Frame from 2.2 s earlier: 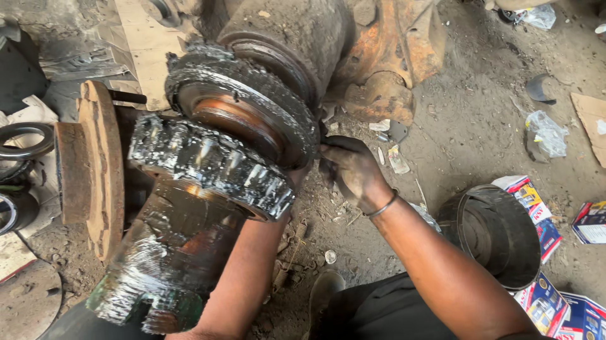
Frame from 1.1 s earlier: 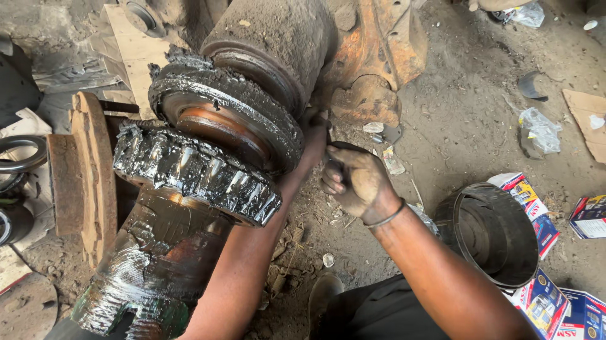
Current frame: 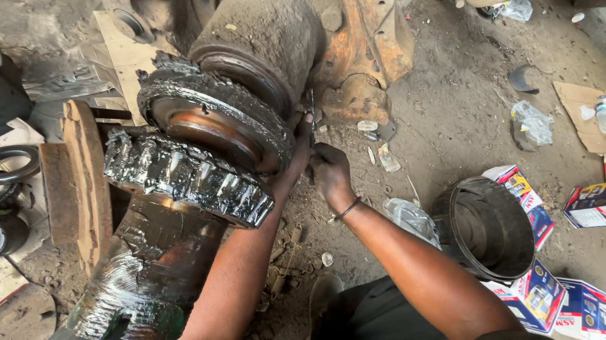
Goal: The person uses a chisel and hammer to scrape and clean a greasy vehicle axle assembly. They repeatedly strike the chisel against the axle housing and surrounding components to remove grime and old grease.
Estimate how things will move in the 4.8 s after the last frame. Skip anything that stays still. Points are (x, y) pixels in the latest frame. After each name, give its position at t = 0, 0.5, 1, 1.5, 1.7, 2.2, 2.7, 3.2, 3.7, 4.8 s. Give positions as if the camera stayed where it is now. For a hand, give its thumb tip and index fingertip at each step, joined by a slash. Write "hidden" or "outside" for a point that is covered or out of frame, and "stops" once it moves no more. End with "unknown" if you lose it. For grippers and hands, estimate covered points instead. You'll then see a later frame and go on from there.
black-handled metal scraper blade: (312, 127) (309, 125) (313, 118) (314, 105) (312, 119) (313, 110) (313, 112) (311, 112) (311, 128) (308, 144)
left hand: (309, 112)/(306, 116) (308, 117)/(304, 123) (314, 103)/(310, 108) (312, 101)/(313, 118) (309, 101)/(315, 115) (311, 100)/(311, 119) (310, 103)/(316, 116) (310, 105)/(314, 115) (313, 112)/(316, 127) (307, 121)/(308, 127)

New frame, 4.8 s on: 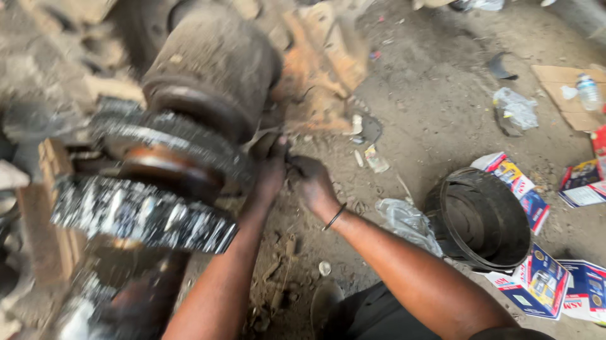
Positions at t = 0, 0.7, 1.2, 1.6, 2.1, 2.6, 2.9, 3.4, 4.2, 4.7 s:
black-handled metal scraper blade: (287, 156) (269, 186) (280, 164) (278, 152) (250, 142) (257, 145) (253, 145) (254, 145) (259, 151) (259, 146)
left hand: (283, 134)/(285, 140) (259, 152)/(260, 156) (247, 140)/(252, 146) (267, 142)/(274, 143) (249, 135)/(258, 144) (257, 139)/(260, 142) (255, 139)/(258, 144) (253, 139)/(258, 143) (251, 132)/(253, 134) (257, 133)/(262, 143)
right hand: (291, 169)/(290, 170) (269, 198)/(275, 212) (291, 170)/(293, 182) (291, 166)/(290, 177) (277, 177)/(280, 189) (265, 171)/(267, 181) (262, 173)/(262, 178) (266, 169)/(262, 173) (267, 168)/(262, 172) (265, 175)/(259, 181)

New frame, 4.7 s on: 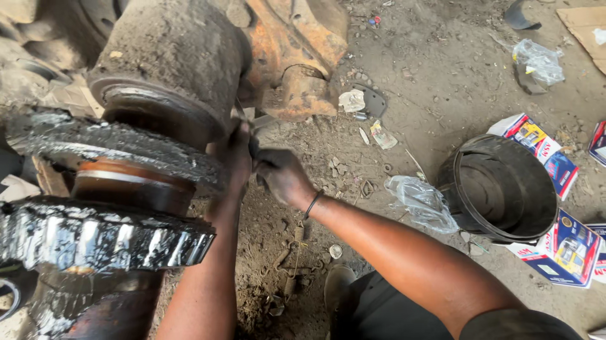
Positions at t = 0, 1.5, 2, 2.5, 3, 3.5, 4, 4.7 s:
black-handled metal scraper blade: (250, 135) (273, 126) (275, 123) (275, 124) (276, 122) (273, 119) (270, 112) (280, 125)
left hand: (246, 122)/(254, 131) (273, 122)/(279, 125) (274, 122)/(280, 132) (272, 119)/(280, 128) (275, 118)/(283, 125) (272, 118)/(280, 127) (264, 115)/(273, 122) (277, 123)/(285, 124)
right hand: (260, 165)/(254, 172) (289, 159)/(288, 165) (287, 154)/(284, 157) (285, 154)/(279, 150) (288, 152)/(280, 147) (286, 151)/(280, 147) (283, 147)/(284, 145) (293, 161)/(296, 168)

